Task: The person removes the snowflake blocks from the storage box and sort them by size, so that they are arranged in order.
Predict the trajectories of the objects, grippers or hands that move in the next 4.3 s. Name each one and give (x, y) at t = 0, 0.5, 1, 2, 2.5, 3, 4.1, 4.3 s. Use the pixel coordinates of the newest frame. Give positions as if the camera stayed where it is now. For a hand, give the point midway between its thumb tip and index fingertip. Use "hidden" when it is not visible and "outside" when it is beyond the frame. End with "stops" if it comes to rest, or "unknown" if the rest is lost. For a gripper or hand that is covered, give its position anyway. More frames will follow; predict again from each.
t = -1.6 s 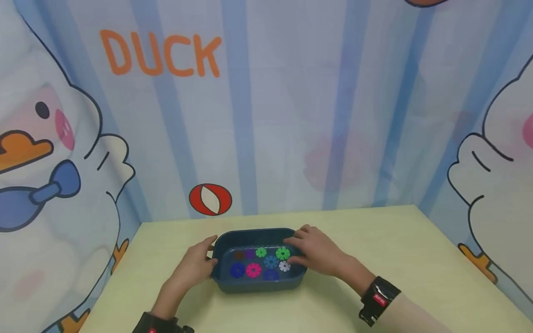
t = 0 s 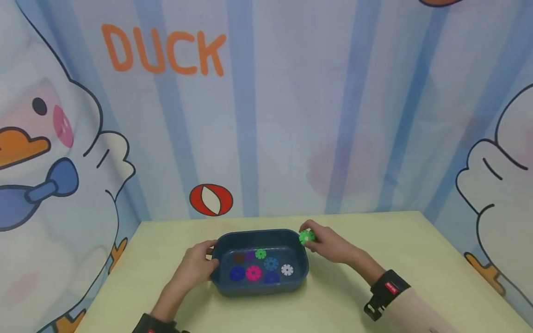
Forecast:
large green snowflake block: (306, 238) (330, 257) (325, 256) hidden hidden (324, 257) stops
light blue snowflake block: (272, 264) (272, 264) (272, 264) (272, 264) (272, 264) (270, 265) (307, 239) (322, 243)
right hand: (298, 232) (321, 249) (316, 249) (283, 235) (268, 254) (269, 257) (300, 232) (314, 236)

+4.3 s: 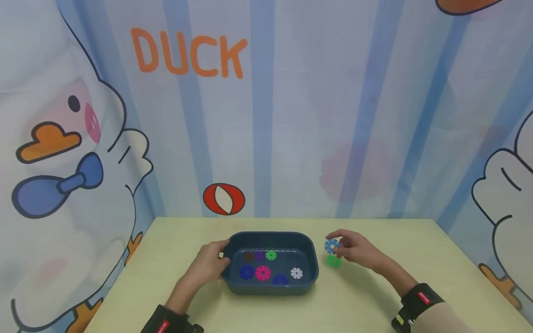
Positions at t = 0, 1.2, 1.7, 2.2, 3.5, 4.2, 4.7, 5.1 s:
light blue snowflake block: (332, 246) (347, 261) stops
dark blue snowflake block: (281, 280) (281, 280) (281, 280) (281, 280) (280, 277) (287, 242) (314, 241) (341, 250)
right hand: (324, 239) (340, 251) (328, 239) (293, 243) (278, 268) (282, 239) (307, 234) (332, 241)

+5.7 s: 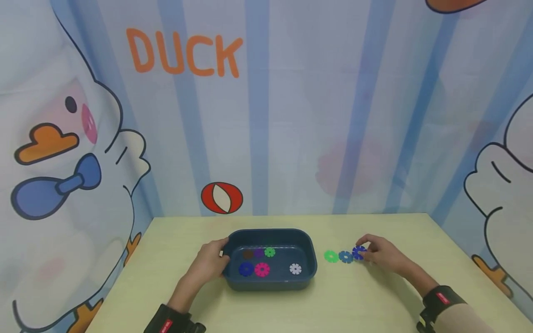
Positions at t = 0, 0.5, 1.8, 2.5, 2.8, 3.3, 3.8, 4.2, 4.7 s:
pink snowflake block: (262, 269) (262, 269) (262, 269) (262, 269) (262, 269) (263, 270) (280, 248) (300, 239) (327, 242)
right hand: (350, 244) (352, 247) (298, 233) (266, 249) (261, 257) (262, 262) (273, 245) (292, 234) (318, 235)

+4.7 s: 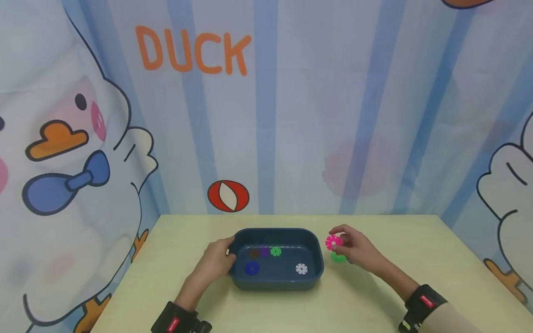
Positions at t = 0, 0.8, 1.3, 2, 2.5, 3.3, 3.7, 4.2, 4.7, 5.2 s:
pink snowflake block: (334, 242) (372, 250) (383, 255) (384, 260) stops
right hand: (325, 235) (362, 242) (373, 247) (372, 245) (338, 236) (291, 235) (268, 243) (251, 257) (252, 262) (253, 255)

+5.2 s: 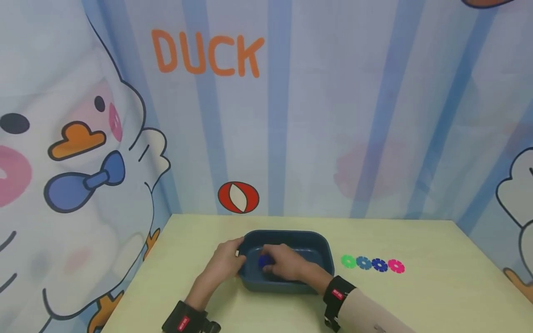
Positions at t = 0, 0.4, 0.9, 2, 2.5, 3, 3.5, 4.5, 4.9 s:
dark blue snowflake block: (266, 263) (282, 248) (309, 244) (367, 246) (394, 251) (413, 259) (414, 266) stops
right hand: (262, 257) (277, 242) (303, 237) (357, 238) (383, 242) (402, 249) (404, 255) (361, 242) (331, 247)

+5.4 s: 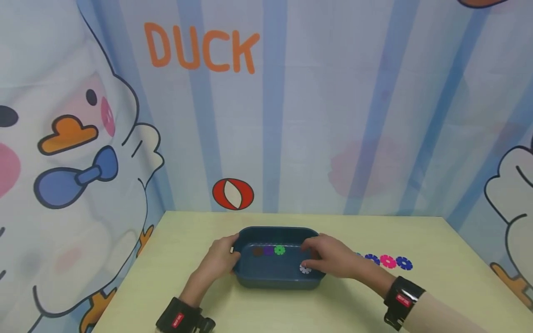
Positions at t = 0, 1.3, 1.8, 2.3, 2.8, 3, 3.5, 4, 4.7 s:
small white snowflake block: (306, 268) hidden (307, 268) (314, 243) (337, 241) (349, 241) (380, 247) (407, 252) (419, 263)
right hand: (298, 252) (301, 258) (302, 257) (306, 239) (328, 236) (340, 235) (368, 240) (395, 242) (405, 252)

